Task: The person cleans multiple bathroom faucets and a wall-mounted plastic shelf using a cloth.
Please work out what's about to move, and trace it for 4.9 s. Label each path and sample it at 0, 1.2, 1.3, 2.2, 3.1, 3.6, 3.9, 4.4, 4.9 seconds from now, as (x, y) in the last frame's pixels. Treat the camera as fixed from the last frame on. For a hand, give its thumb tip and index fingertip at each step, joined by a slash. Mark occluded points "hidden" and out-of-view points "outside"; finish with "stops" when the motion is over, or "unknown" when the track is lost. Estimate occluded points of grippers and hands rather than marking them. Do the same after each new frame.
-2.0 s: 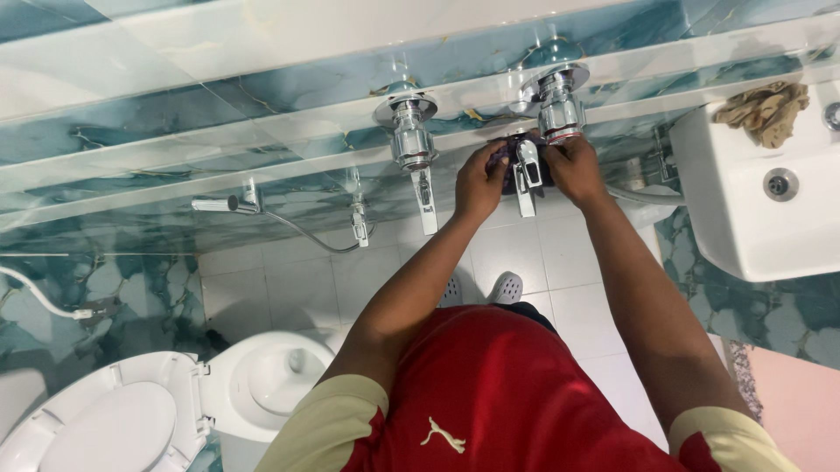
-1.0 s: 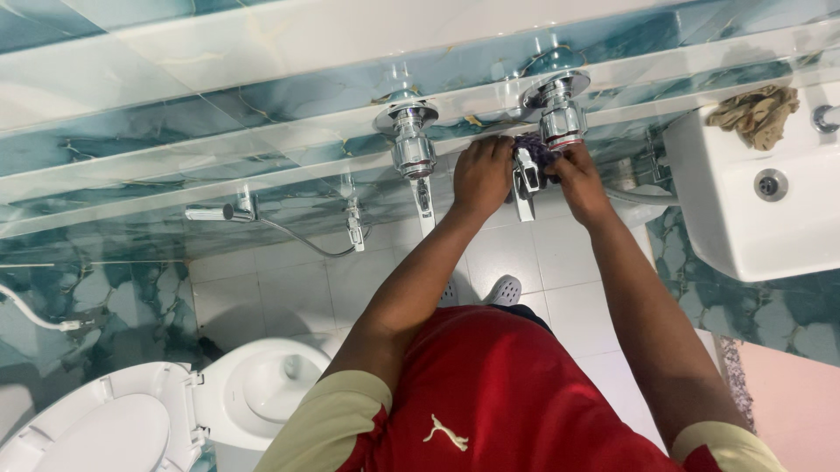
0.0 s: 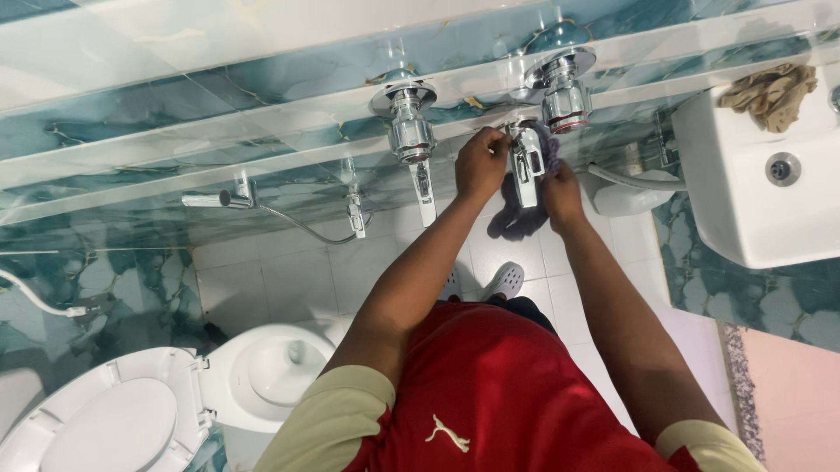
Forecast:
purple checkered cloth: (528, 205) (509, 164) (514, 174) (535, 215) (716, 298) outside outside outside outside
left hand: (508, 137)/(503, 141) (502, 162)/(497, 137) (513, 180)/(500, 155) (542, 232)/(537, 207) (748, 325)/(738, 257) outside outside (834, 199)/(814, 198) outside
right hand: (542, 168)/(538, 161) (557, 256)/(552, 259) (554, 250)/(547, 251) (592, 263)/(582, 264) (716, 290)/(676, 286) outside outside outside outside

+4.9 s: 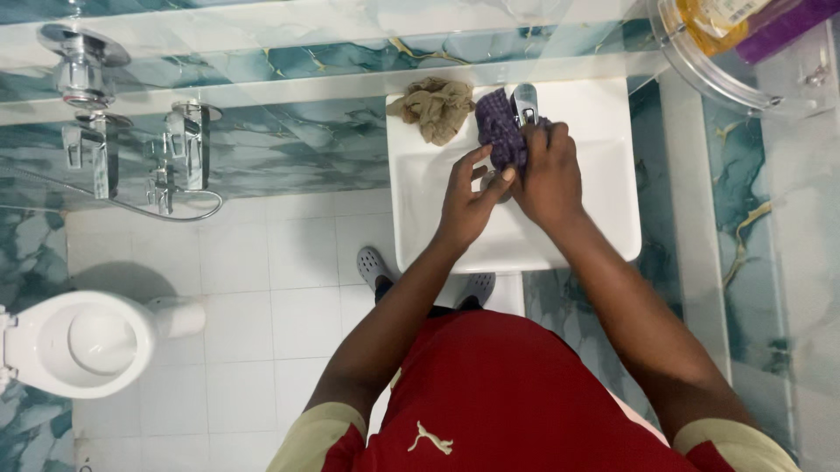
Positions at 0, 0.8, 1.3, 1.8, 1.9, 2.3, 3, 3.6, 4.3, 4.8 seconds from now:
purple checkered cloth: (500, 131) (524, 167) (526, 170) (527, 160) (526, 176) (510, 205) (533, 174) (494, 131) (525, 207) (488, 133)
left hand: (510, 179)/(490, 153) (519, 153)/(519, 157) (517, 160)/(500, 135) (520, 148)/(505, 130) (519, 178)/(506, 161) (487, 186)/(479, 184) (514, 167)/(502, 152) (494, 116)/(488, 86) (518, 214)/(522, 198) (472, 152)/(472, 120)
right hand: (512, 170)/(528, 136) (539, 179)/(539, 157) (537, 164)/(537, 149) (534, 153)/(537, 149) (537, 178)/(538, 173) (534, 214)/(529, 209) (546, 180)/(546, 174) (500, 227)/(494, 211) (568, 175)/(540, 175) (545, 117)/(534, 109)

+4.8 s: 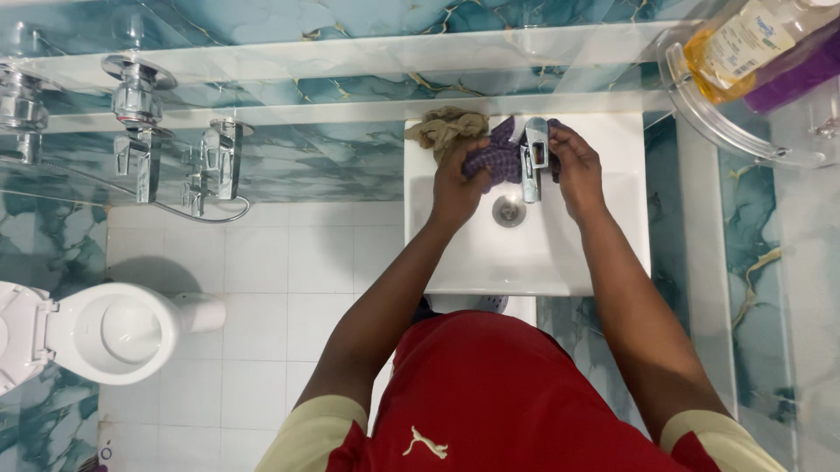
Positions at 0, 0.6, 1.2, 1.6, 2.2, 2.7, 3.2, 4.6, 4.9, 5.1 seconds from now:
purple checkered cloth: (500, 156) (523, 133) (520, 127) (527, 129) (540, 204) (577, 240) (758, 123) (766, 167) (735, 173) (689, 141)
left hand: (483, 175)/(484, 144) (505, 141)/(513, 117) (509, 121)/(510, 97) (505, 150)/(518, 121) (520, 229)/(529, 204) (567, 249)/(581, 216) (714, 166)/(724, 94) (763, 245)/(735, 172) (706, 225)/(698, 171) (670, 217)/(675, 167)
right hand: (557, 143)/(547, 134) (553, 144)/(544, 126) (550, 143)/(546, 120) (544, 140)/(530, 134) (544, 194)/(529, 182) (625, 218)/(572, 216) (725, 169)/(799, 130) (753, 211)/(785, 193) (752, 177)/(737, 153) (727, 134)/(710, 113)

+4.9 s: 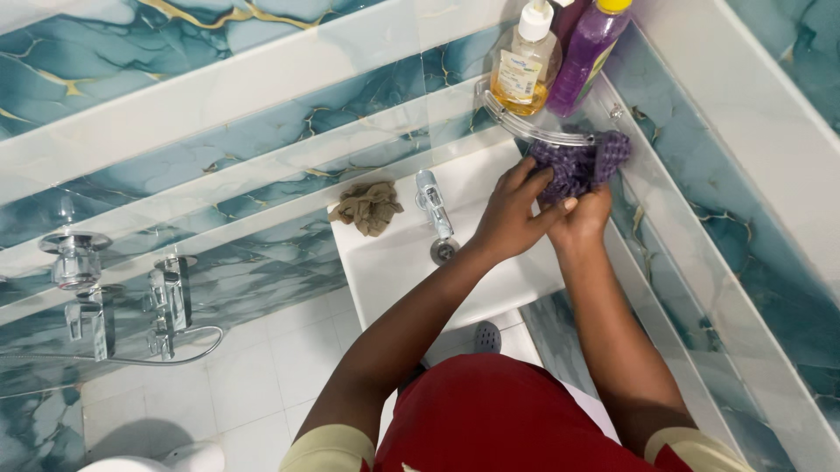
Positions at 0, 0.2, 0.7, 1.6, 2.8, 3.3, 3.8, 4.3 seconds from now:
purple checkered cloth: (575, 163) (540, 151) (497, 142) (543, 149) hidden hidden hidden (330, 347)
left hand: (569, 208)/(547, 171) (539, 212)/(525, 173) (429, 266)/(420, 252) (454, 296)/(449, 286) (372, 391)/(372, 380) (328, 456)/(332, 433) (362, 448)/(366, 427) outside
right hand: (593, 161)/(573, 148) (563, 137)/(544, 126) (538, 103)/(511, 96) (581, 123)/(555, 107) unknown

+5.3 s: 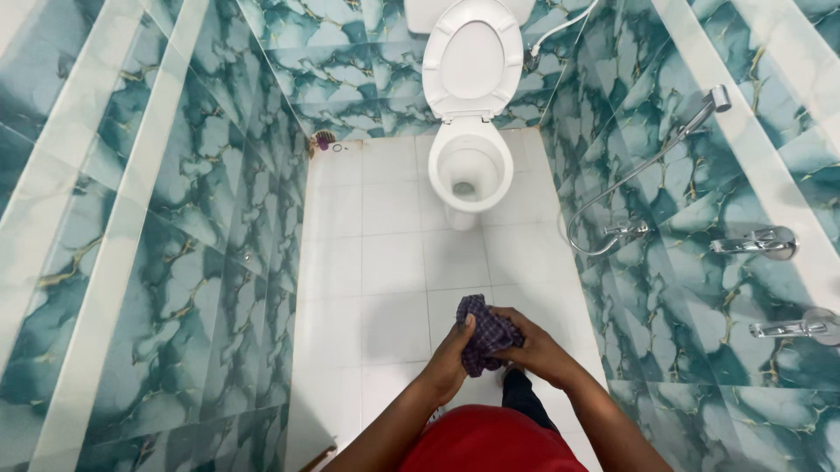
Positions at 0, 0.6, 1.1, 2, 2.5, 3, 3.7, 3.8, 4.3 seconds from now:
purple checkered cloth: (484, 333) (577, 223) (572, 170) outside outside outside outside outside outside
left hand: (465, 313)/(488, 313) (579, 203)/(557, 215) (576, 150)/(572, 166) (507, 88)/(505, 105) (561, 51)/(553, 66) (555, 47)/(549, 61) (544, 63)/(538, 77) (542, 69)/(536, 83) (537, 78)/(532, 90)
right hand: (494, 352)/(488, 309) (586, 224)/(577, 209) (575, 171)/(566, 167) outside outside outside outside outside outside

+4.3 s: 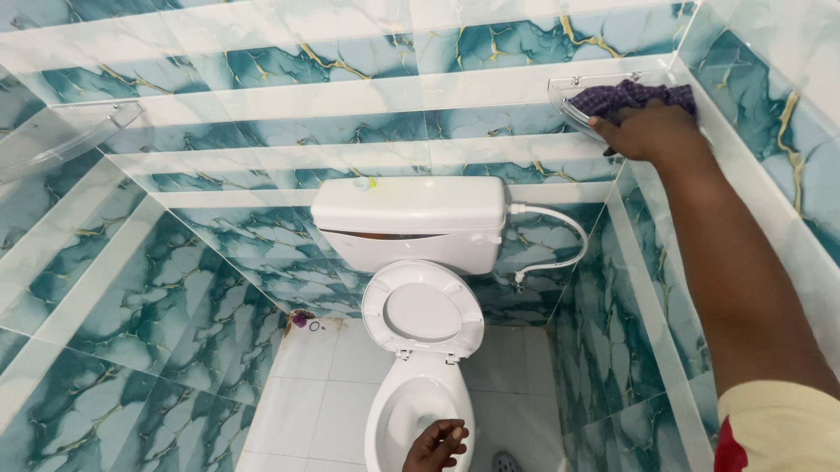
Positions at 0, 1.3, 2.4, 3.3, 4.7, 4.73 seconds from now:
purple checkered cloth: (627, 101) (631, 105) (620, 109) (554, 138) (608, 163) (601, 161)
left hand: (457, 427)/(460, 426) (449, 429)/(452, 428) (446, 435)/(449, 434) (440, 425)/(439, 427) stops
right hand: (593, 123)/(622, 114) (589, 131)/(626, 121) (601, 142)/(630, 117) (606, 134)/(582, 114) (658, 163)/(640, 134) (650, 158)/(631, 131)

